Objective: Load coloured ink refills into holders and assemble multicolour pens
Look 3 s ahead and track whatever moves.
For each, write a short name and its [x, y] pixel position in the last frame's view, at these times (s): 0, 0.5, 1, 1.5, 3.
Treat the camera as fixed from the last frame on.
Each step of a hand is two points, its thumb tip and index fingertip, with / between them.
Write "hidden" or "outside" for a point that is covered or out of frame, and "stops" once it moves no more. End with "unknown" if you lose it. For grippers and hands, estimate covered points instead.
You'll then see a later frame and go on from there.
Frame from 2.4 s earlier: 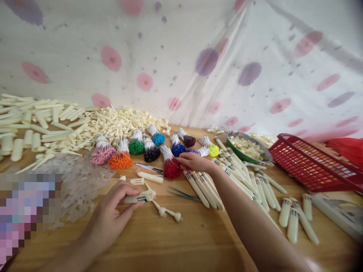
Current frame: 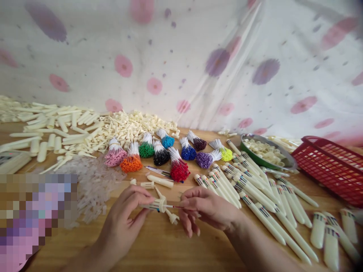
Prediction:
cream slotted pen barrel: [153, 205] [154, 206] [150, 205] [146, 202] [150, 203]
teal tweezers: hidden hidden [188, 192] [173, 210] [169, 210]
left hand: [144, 203]/[152, 205] [146, 204]/[153, 208] [146, 206]/[145, 204] [138, 200]/[139, 201] [146, 202]/[149, 200]
right hand: [180, 205]/[194, 216] [178, 188]/[185, 208] [193, 194]/[194, 198] [171, 212]/[172, 216] [173, 209]/[178, 219]

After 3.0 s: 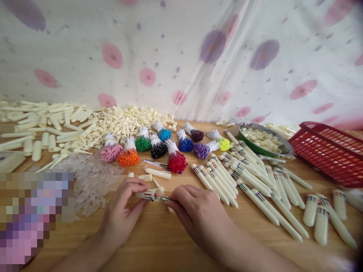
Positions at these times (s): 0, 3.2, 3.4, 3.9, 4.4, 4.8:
cream slotted pen barrel: [147, 195] [147, 198] [146, 196] [142, 190] [145, 193] [146, 196]
teal tweezers: [165, 199] [182, 183] stops
blue ink refill: hidden hidden [188, 141] [170, 189] [170, 192] [170, 194]
left hand: [143, 193]/[147, 191] [138, 196]/[139, 199] [137, 195]/[139, 197] [133, 189]/[137, 190] [138, 192]/[142, 194] [138, 194]/[145, 197]

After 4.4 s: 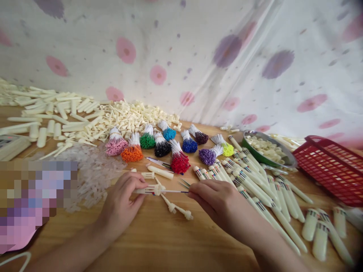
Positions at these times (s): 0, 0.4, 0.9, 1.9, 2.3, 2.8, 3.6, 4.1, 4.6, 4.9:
cream slotted pen barrel: [148, 190] [149, 193] [152, 196] [154, 196] [152, 195] [153, 194] [160, 193] [163, 201] [153, 196] [156, 188]
teal tweezers: [185, 184] [185, 184] [185, 184] [188, 179] [180, 203] [176, 204] [181, 198] [186, 206] [186, 195] [188, 189]
blue ink refill: [174, 191] [173, 193] [174, 197] [164, 200] [162, 197] [163, 196] [161, 195] hidden hidden hidden
left hand: [140, 188]/[145, 190] [141, 190]/[147, 194] [143, 192]/[151, 197] [144, 190]/[148, 196] [145, 188]/[148, 196] [144, 189]/[149, 195] [150, 188]/[160, 189] [152, 194]/[164, 196] [145, 191]/[151, 195] [156, 193]/[155, 185]
right hand: [192, 193]/[191, 199] [191, 196]/[192, 203] [187, 199]/[189, 207] [194, 186]/[192, 186] [184, 205]/[183, 220] [178, 206]/[181, 217] [185, 201]/[186, 210] [187, 204]/[189, 217] [187, 198]/[188, 201] [186, 193]/[190, 192]

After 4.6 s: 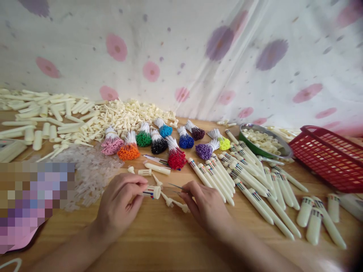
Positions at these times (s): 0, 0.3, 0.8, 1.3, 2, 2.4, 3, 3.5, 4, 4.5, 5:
cream slotted pen barrel: [150, 192] [153, 184] [148, 186] [147, 186] [149, 187] [148, 188] [147, 188] [150, 193] [153, 198] [158, 202] [149, 192]
teal tweezers: [179, 189] [184, 183] [189, 187] [189, 187] [189, 187] [189, 187] [189, 187] [189, 187] [189, 187] [189, 187] [185, 183]
brown ink refill: hidden hidden hidden hidden hidden hidden [183, 167] [181, 194] [179, 199] [173, 202] [164, 192]
left hand: [141, 187]/[147, 191] [152, 189]/[151, 181] [149, 191]/[147, 183] [146, 189]/[147, 181] [149, 188]/[150, 185] [149, 189]/[148, 185] [147, 191]/[148, 185] [151, 194]/[149, 192] [152, 197]/[152, 196] [155, 199]/[156, 199] [146, 193]/[145, 191]
right hand: [183, 192]/[184, 196] [183, 188]/[188, 187] [206, 129]/[207, 132] [195, 134]/[196, 132] [199, 135]/[201, 131] [198, 137]/[201, 134] [206, 168]/[208, 176] [200, 196]/[205, 204] [196, 200]/[203, 209] [180, 208]/[183, 213] [186, 188]/[191, 185]

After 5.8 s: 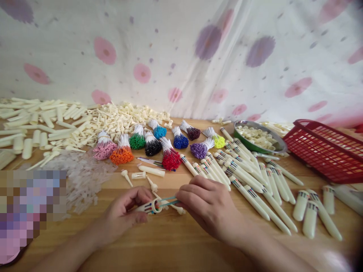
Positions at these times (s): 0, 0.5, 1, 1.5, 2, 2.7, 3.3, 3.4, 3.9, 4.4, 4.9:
cream slotted pen barrel: [149, 207] [149, 209] [148, 205] [141, 195] [141, 195] [141, 195] [142, 195] [142, 195] [142, 195] [141, 192] [144, 197]
teal tweezers: [171, 201] [168, 202] [164, 204] [180, 181] stops
bundle of purple refills: [201, 149] [201, 149] [201, 149] [201, 149] [201, 149] [201, 149] [198, 144] [199, 144] [192, 137] [194, 139] [194, 139]
left hand: [149, 215]/[147, 209] [152, 215]/[147, 209] [146, 204]/[146, 202] [139, 197]/[138, 195] [141, 197]/[138, 194] [141, 197]/[138, 195] [143, 197]/[139, 194] [143, 197]/[139, 194] [143, 197]/[138, 194] [139, 195]/[140, 191] [138, 197]/[141, 195]
right hand: [182, 201]/[178, 202] [182, 200]/[177, 205] [182, 205]/[175, 206] [188, 179]/[193, 179] unknown

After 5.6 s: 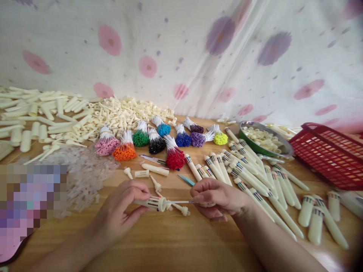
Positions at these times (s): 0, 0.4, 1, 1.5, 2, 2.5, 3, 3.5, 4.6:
cream slotted pen barrel: [152, 203] [152, 205] [154, 204] [157, 206] [149, 200] [147, 193] [146, 202] [149, 203] [149, 204]
teal tweezers: [187, 181] [187, 181] [187, 181] [187, 181] [185, 180] [189, 168] [171, 207] [169, 207] [172, 203]
purple ink refill: [180, 202] [180, 204] [179, 205] [173, 204] hidden hidden hidden hidden hidden
left hand: [143, 201]/[148, 201] [144, 202]/[148, 202] [147, 202]/[150, 202] [151, 205]/[154, 203] [146, 202]/[147, 198] [147, 200]/[142, 193] [149, 209]/[145, 198] [152, 209]/[148, 201] [151, 208]/[148, 201]
right hand: [196, 201]/[210, 205] [195, 203]/[209, 207] [191, 203]/[206, 209] [170, 197]/[182, 213] [184, 185]/[188, 182] [190, 175]/[189, 172] [189, 208]/[180, 212] [185, 208]/[181, 220] [185, 202]/[182, 211]

